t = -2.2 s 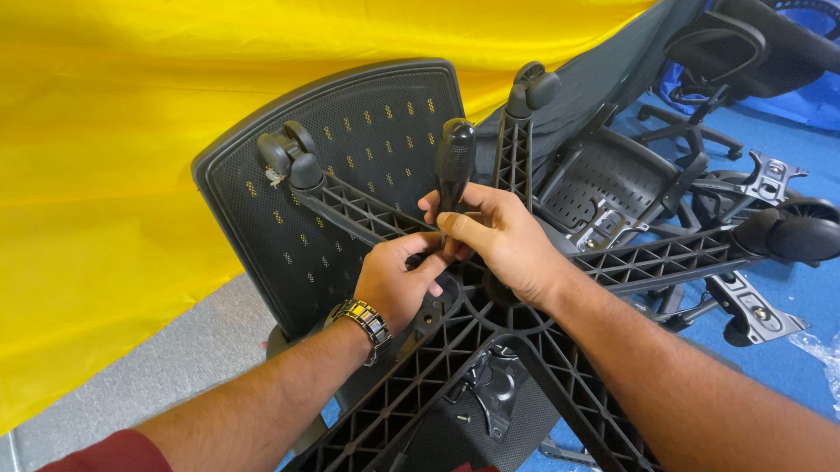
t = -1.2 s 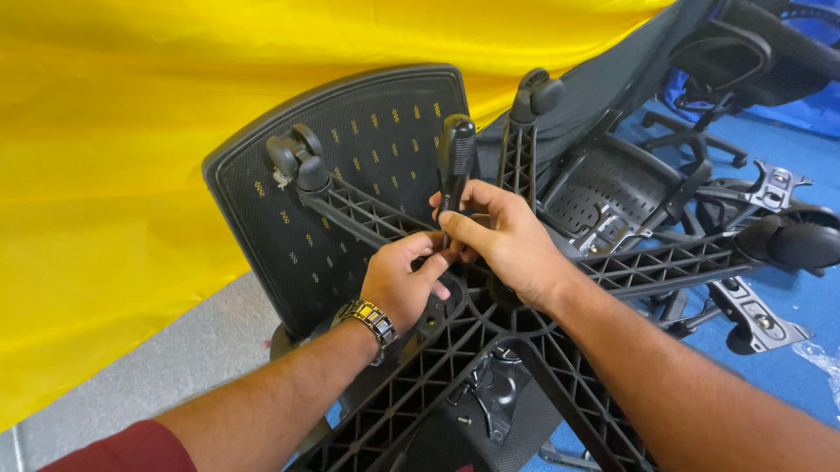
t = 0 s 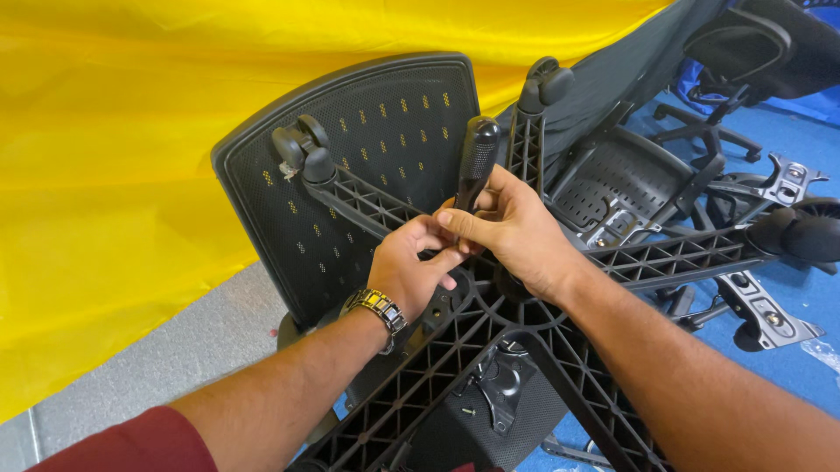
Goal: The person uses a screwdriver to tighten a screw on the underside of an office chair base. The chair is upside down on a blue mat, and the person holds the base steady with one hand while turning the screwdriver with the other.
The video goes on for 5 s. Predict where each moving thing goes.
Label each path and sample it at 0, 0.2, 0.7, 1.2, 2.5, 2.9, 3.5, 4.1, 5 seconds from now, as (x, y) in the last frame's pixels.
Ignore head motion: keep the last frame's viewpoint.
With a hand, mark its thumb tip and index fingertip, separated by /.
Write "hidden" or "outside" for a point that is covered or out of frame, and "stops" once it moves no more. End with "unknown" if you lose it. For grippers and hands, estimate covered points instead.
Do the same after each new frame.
black-handled screwdriver: (472, 178) (463, 174) (452, 173) (445, 170) (470, 171) (456, 169) (445, 160) (446, 167) (453, 163)
left hand: (458, 249)/(455, 235) (455, 246)/(457, 238) (454, 248)/(446, 241) (445, 253)/(438, 242) (458, 250)/(454, 241) (455, 248)/(457, 238) (457, 246)/(454, 234) (454, 238)/(457, 234) (448, 243)/(450, 236)
right hand: (445, 216)/(447, 196) (455, 210)/(436, 195) (441, 216)/(432, 195) (426, 209)/(449, 202) (448, 214)/(449, 183) (449, 209)/(452, 205) (436, 210)/(441, 193) (438, 211)/(442, 196) (434, 212)/(430, 198)

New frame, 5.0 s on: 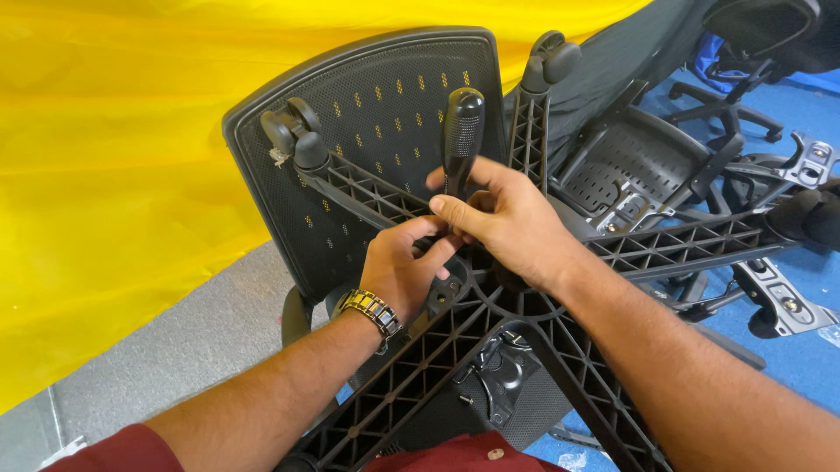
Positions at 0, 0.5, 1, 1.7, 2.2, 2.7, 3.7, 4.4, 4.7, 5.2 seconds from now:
black-handled screwdriver: (459, 155) (550, 136) (539, 148) (485, 157) (465, 168) (473, 171) (461, 154) (470, 158) (456, 165) (458, 172)
left hand: (454, 239)/(457, 231) (459, 242)/(454, 218) (457, 236)/(451, 225) (461, 222)/(446, 215) (451, 222)/(443, 215) (455, 227)/(444, 219) (451, 219)/(446, 219) (453, 222)/(446, 219) (446, 221)/(445, 215) (445, 225)/(444, 216)
right hand: (439, 207)/(435, 192) (516, 155)/(496, 159) (500, 172)/(484, 166) (454, 192)/(444, 173) (439, 213)/(439, 184) (439, 212)/(442, 195) (441, 198)/(435, 179) (439, 202)/(444, 177) (434, 203)/(430, 187) (433, 213)/(426, 194)

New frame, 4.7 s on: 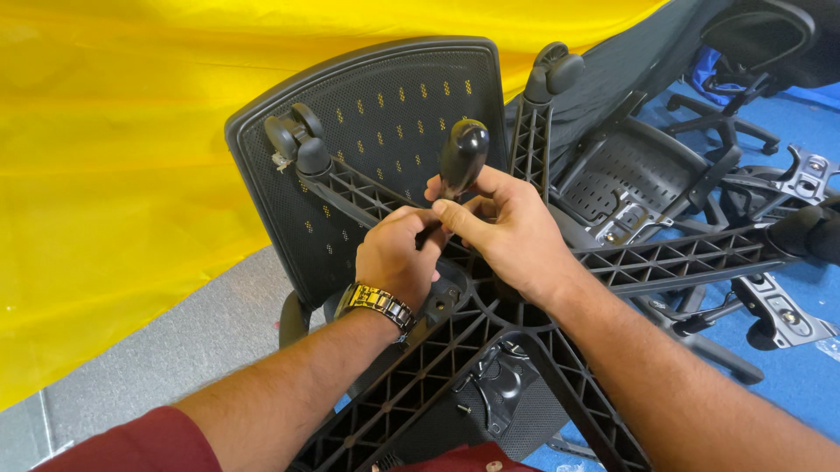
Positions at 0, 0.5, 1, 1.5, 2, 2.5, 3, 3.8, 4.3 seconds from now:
black-handled screwdriver: (458, 170) (461, 177) (465, 180) (462, 179) (458, 179) (461, 180) (449, 177) (464, 177) (476, 172)
right hand: (437, 208)/(433, 191) (436, 217)/(428, 199) (441, 218)/(432, 204) (446, 224)/(434, 197) (436, 220)/(436, 191) stops

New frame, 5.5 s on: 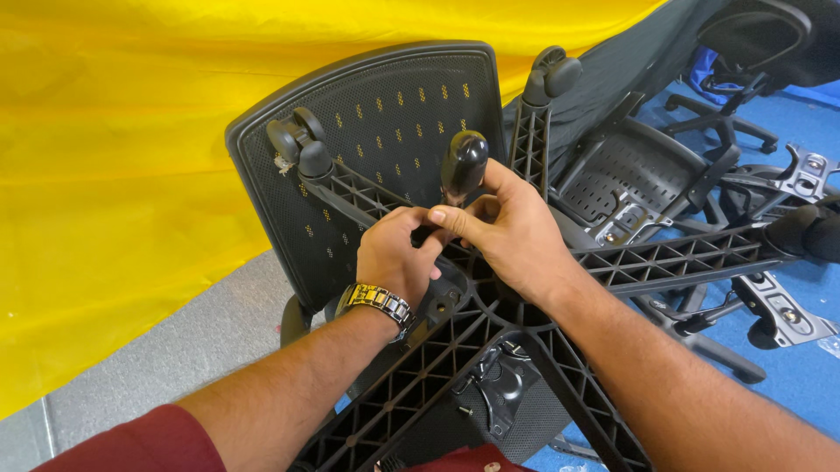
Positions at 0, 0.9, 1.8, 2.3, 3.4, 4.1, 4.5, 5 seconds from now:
right hand: (434, 215)/(442, 188) (442, 211)/(431, 183) (439, 213)/(444, 190) (437, 215)/(438, 199) (450, 217)/(433, 196) (437, 217)/(439, 194) stops

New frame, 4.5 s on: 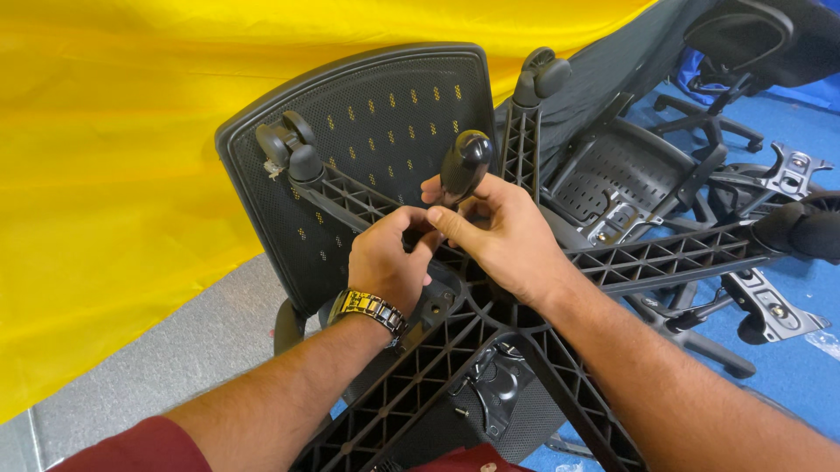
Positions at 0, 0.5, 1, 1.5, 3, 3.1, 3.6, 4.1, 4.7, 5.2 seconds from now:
right hand: (432, 217)/(430, 194) (426, 217)/(440, 190) (435, 214)/(445, 193) (444, 213)/(430, 186) (434, 213)/(441, 186) (432, 214)/(445, 186) (439, 210)/(438, 191) (447, 213)/(435, 189) (444, 211)/(437, 184) (425, 225)/(436, 197)

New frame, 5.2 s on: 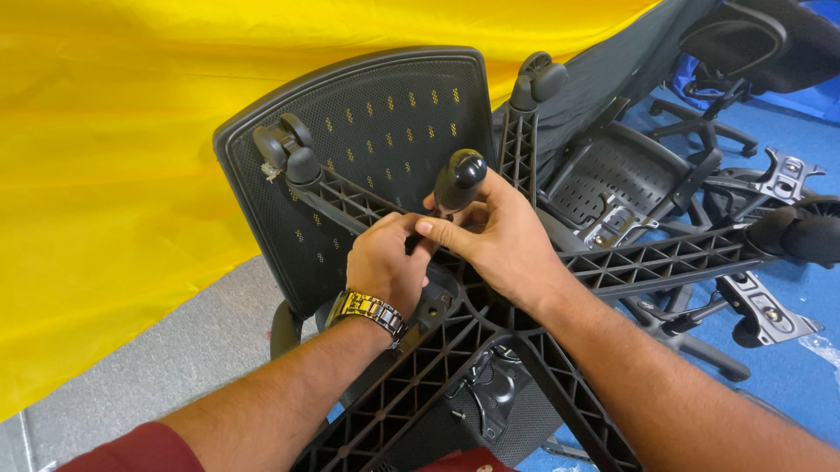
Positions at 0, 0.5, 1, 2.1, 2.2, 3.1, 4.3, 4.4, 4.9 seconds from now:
black-handled screwdriver: (457, 186) (442, 177) (455, 176) (469, 176) (469, 174) (453, 172) (453, 174) (453, 173) (460, 176)

